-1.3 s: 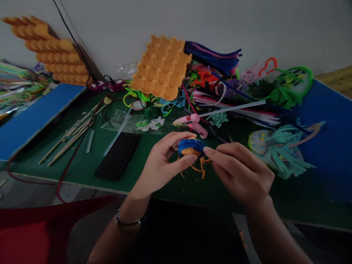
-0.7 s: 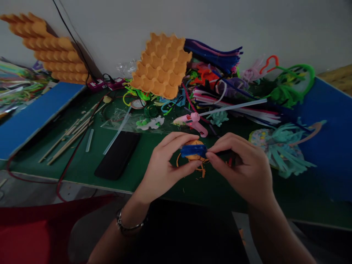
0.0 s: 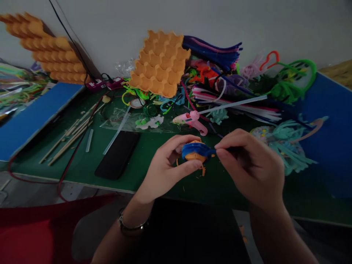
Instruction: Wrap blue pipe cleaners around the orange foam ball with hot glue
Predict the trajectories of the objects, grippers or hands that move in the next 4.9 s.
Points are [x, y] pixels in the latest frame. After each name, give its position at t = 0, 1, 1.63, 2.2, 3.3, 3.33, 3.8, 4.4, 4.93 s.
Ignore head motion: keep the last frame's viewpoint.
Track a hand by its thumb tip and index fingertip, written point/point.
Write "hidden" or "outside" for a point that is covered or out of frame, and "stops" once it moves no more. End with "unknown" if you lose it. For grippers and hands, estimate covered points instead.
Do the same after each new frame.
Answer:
orange ball wrapped with blue pipe cleaner: [195, 153] [193, 151] [193, 153] [196, 155] [202, 165] [202, 165] [200, 169] [198, 171] [197, 167]
left hand: [206, 161]/[202, 142] [201, 160]/[198, 141] [201, 159]/[198, 144] [206, 164]/[199, 145] [200, 162]/[198, 157] [199, 162]/[198, 157] [193, 169]/[196, 158] [189, 171]/[192, 164] [191, 170]/[196, 161]
right hand: [214, 151]/[215, 154] [210, 154]/[207, 157] [207, 152]/[208, 160] [214, 157]/[209, 157] [204, 173]/[199, 152] [204, 174]/[199, 154] [203, 174]/[191, 165] [200, 175]/[186, 167] [203, 169]/[195, 159]

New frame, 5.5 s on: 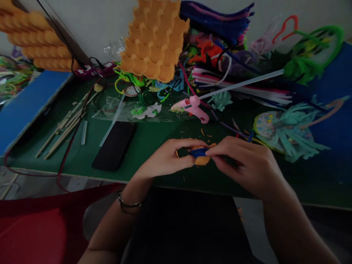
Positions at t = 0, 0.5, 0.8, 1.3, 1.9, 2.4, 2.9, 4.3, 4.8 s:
orange ball wrapped with blue pipe cleaner: [201, 155] [200, 154] [199, 155] [201, 153] [200, 151] [200, 148] [202, 143] [198, 151] [198, 150]
left hand: [195, 158]/[210, 150] [195, 157]/[209, 148] [195, 158]/[209, 148] [196, 155]/[208, 141] [197, 153]/[207, 138] [196, 150]/[205, 135] [198, 148]/[202, 129] [196, 157]/[197, 141] [192, 157]/[196, 138]
right hand: [214, 154]/[206, 158] [216, 156]/[206, 160] [214, 157]/[205, 160] [222, 150]/[213, 151] [223, 148]/[213, 148] [221, 147]/[217, 151] [211, 154]/[214, 141] [201, 157]/[206, 139] [201, 155]/[204, 140]

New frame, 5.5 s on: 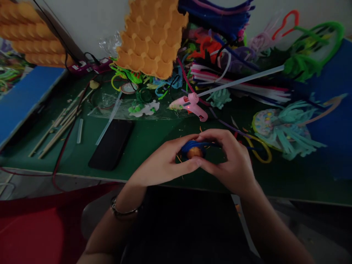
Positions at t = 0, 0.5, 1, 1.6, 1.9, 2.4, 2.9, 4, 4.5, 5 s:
orange ball wrapped with blue pipe cleaner: [194, 150] [193, 148] [191, 147] [192, 146] [194, 146] [191, 146] [192, 148] [190, 141] [189, 140] [191, 145]
left hand: [203, 161]/[207, 139] [199, 161]/[203, 140] [199, 159]/[201, 135] [194, 153]/[201, 130] [193, 153]/[204, 133] [196, 154]/[201, 133] [202, 162]/[201, 134] [200, 151]/[198, 126] [199, 149]/[196, 128] [196, 149]/[198, 137]
right hand: [192, 156]/[199, 138] [195, 155]/[198, 138] [207, 145]/[203, 146] [207, 145]/[208, 150] [207, 147]/[212, 154] [209, 144]/[211, 151] [211, 147]/[204, 150] [210, 146]/[205, 149] [207, 145]/[200, 147] [211, 143]/[202, 144]

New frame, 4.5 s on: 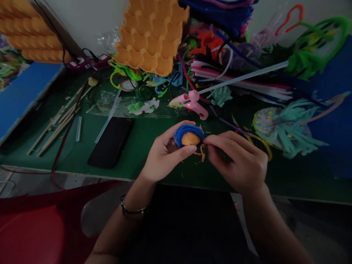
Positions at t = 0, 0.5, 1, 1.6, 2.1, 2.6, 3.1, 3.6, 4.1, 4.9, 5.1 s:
orange ball wrapped with blue pipe cleaner: [190, 138] [191, 143] [191, 140] [192, 140] [191, 143] [189, 147] [191, 151] [194, 155] [120, 133] [154, 119] [159, 119]
pink hot glue gun: [190, 101] [190, 101] [190, 101] [190, 101] [190, 101] [190, 101] [190, 101] [190, 101] [190, 101] [189, 98] [215, 77]
left hand: [200, 147]/[197, 125] [197, 147]/[199, 135] [196, 146]/[196, 128] [198, 149]/[199, 124] [198, 153]/[198, 131] [194, 153]/[196, 140] [196, 154]/[197, 144] [198, 155]/[199, 150] [108, 131]/[134, 127] [155, 119]/[154, 112] [160, 119]/[160, 116]
right hand: [208, 143]/[201, 145] [212, 141]/[204, 142] [209, 141]/[201, 142] [210, 144]/[201, 144] [211, 145]/[202, 147] [203, 146]/[200, 150] [201, 147]/[199, 149] [207, 147]/[203, 151] [273, 108]/[261, 111] [193, 109]/[191, 99] [212, 98]/[215, 99]

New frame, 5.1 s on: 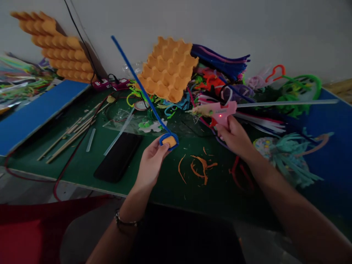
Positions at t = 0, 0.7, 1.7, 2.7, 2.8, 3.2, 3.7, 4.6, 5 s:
orange ball wrapped with blue pipe cleaner: [169, 141] [178, 142] [182, 145] [179, 143] stops
pink hot glue gun: [218, 112] [227, 129] [226, 129] [228, 131] [228, 131] [229, 132] [230, 133] [225, 138] [228, 138]
left hand: [171, 141]/[170, 137] [181, 144]/[178, 138] [188, 147]/[181, 140] [185, 146]/[177, 140] [185, 146]/[177, 140] [184, 147]/[176, 142] [183, 146]/[175, 143] stops
right hand: [215, 126]/[217, 127] [211, 140]/[232, 144] [221, 141]/[234, 141] [224, 144]/[236, 144] [225, 143]/[237, 145] [227, 143]/[239, 147] [229, 144]/[238, 149] [226, 149]/[227, 146] [218, 148]/[230, 148]

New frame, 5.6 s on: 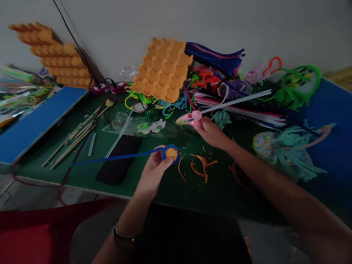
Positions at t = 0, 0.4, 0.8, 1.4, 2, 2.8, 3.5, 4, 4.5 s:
orange ball wrapped with blue pipe cleaner: [171, 153] [175, 159] [173, 159] [168, 158] [168, 156] [157, 138] [165, 150] [170, 154] [193, 158]
pink hot glue gun: [191, 120] [191, 123] [192, 126] [180, 141] [191, 120] [189, 123] [187, 120] stops
left hand: [175, 155]/[167, 149] [182, 165]/[175, 154] [178, 163]/[171, 154] [173, 163]/[165, 152] [173, 161]/[166, 151] [157, 135]/[158, 135] [169, 153]/[168, 144] [170, 160]/[177, 152] [191, 164]/[198, 158]
right hand: [194, 124]/[191, 122] [200, 133]/[199, 125] [202, 143]/[204, 130] [191, 145]/[187, 140] [200, 125]/[192, 122] [192, 126]/[186, 123] [187, 126]/[182, 114] [206, 137]/[202, 124] [249, 164]/[236, 154]

